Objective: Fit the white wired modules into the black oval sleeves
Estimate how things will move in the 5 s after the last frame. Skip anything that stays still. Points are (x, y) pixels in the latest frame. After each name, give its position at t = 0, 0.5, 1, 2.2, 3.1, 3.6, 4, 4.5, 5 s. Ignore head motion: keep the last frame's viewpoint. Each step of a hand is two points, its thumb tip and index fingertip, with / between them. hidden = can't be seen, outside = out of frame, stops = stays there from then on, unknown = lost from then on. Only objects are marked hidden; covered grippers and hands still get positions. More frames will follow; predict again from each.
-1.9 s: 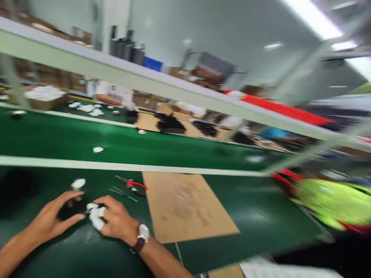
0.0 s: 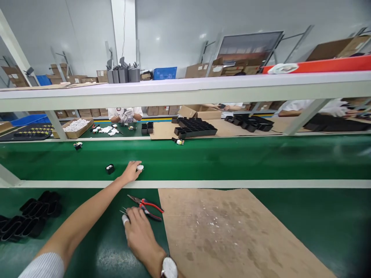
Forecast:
black oval sleeve: (54, 209) (54, 209) (72, 212) (95, 242) stops
white wired module: (140, 168) (108, 224) (106, 225) (84, 242) (81, 236) (81, 234) (80, 234) (80, 235) (84, 235)
left hand: (143, 169)/(143, 163) (92, 226)/(96, 205) (68, 220)/(68, 222) (90, 254)/(93, 232) (89, 245)/(92, 227) (90, 244)/(94, 226) stops
right hand: (128, 223)/(124, 219) (132, 219)/(121, 214) (110, 230)/(104, 221) (95, 247)/(84, 233) (91, 242)/(81, 222) (91, 241)/(82, 219) (90, 240)/(81, 221) (91, 240)/(83, 223) (91, 242)/(86, 243)

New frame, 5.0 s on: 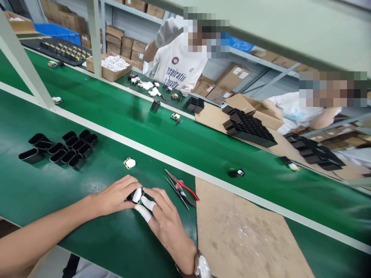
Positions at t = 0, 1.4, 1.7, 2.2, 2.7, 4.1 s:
metal tweezers: (177, 192) (177, 192) (177, 192) (177, 192) (177, 192) (157, 196)
left hand: (137, 202)/(144, 190) (137, 200)/(141, 180) (138, 198)/(142, 181) stops
right hand: (145, 205)/(142, 206) (147, 203)/(147, 194) (148, 205)/(145, 195) (150, 205)/(142, 195) (150, 205)/(142, 198) (165, 204)/(158, 195)

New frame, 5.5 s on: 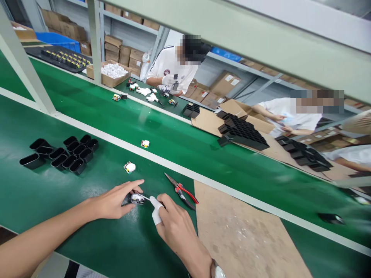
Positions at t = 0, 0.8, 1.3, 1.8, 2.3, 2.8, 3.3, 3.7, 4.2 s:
black oval sleeve: (134, 199) (134, 198) (137, 201) (141, 202) (141, 201) (142, 183) (159, 148) (170, 147) (170, 147)
white wired module: (137, 198) (137, 198) (141, 200) (143, 201) (144, 200) (153, 176) (164, 146) (173, 145) (173, 145)
white wired module: (145, 144) (145, 144) (145, 144) (145, 144) (168, 155) (146, 174) stops
metal tweezers: (151, 201) (149, 200) (159, 203) (164, 198) (178, 196) stops
left hand: (132, 205)/(144, 181) (132, 205)/(145, 183) (135, 206)/(143, 201) (135, 204)/(139, 208) (134, 204)/(143, 203) (134, 179)/(134, 177) (141, 145)/(136, 143) (127, 131)/(126, 124) (88, 181)/(84, 180)
right hand: (164, 210)/(157, 214) (157, 206)/(151, 212) (166, 206)/(156, 202) (170, 192)/(167, 182) (165, 160)/(164, 155) (163, 193)/(160, 184) (181, 201)/(172, 190) (176, 202)/(170, 194) (153, 186)/(154, 174)

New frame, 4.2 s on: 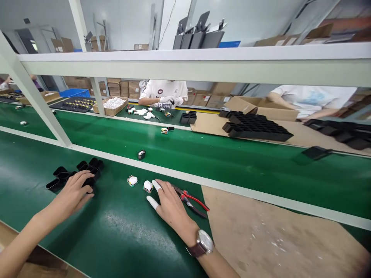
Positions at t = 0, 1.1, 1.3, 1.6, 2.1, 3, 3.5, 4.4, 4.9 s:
black oval sleeve: (88, 184) (137, 201) (136, 201) (136, 202) (137, 204) (140, 205) (141, 210) stops
white wired module: (148, 186) (147, 205) (145, 206) (144, 205) (144, 206) (143, 205) (144, 211) stops
metal tweezers: (172, 200) (172, 200) (172, 200) (172, 200) (172, 200) (172, 200) (155, 212) stops
left hand: (94, 193)/(92, 194) (137, 208)/(140, 186) (137, 208)/(141, 187) (137, 209)/(142, 189) (138, 209)/(144, 191) (135, 211)/(143, 190) (140, 220)/(146, 194) stops
right hand: (152, 195)/(151, 183) (153, 211)/(146, 195) (150, 213)/(145, 195) (149, 212)/(144, 194) (149, 213)/(143, 195) (164, 205)/(162, 195) (168, 221)/(160, 220) (174, 230)/(164, 229) (169, 225)/(161, 228)

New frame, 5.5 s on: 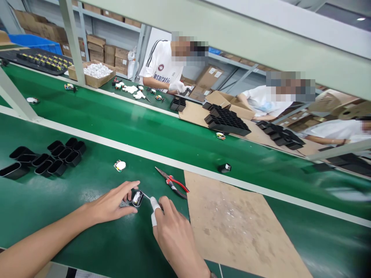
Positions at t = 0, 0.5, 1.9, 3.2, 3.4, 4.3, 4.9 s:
black oval sleeve: (136, 199) (136, 195) (133, 196) (133, 195) (133, 196) (132, 197) (126, 198)
metal tweezers: (152, 201) (148, 202) (148, 191) (148, 194) (147, 194) (151, 194) (163, 200)
left hand: (133, 208)/(140, 182) (131, 205)/(141, 182) (129, 200)/(138, 180) (129, 200)/(137, 180) (129, 200)/(137, 180) (130, 200)/(139, 194) (128, 200)/(133, 193)
right hand: (165, 213)/(156, 217) (165, 217)/(156, 220) (160, 200)/(151, 198) (161, 203)/(152, 201) (161, 203)/(152, 200) (164, 201)/(154, 197) (138, 202)/(130, 194)

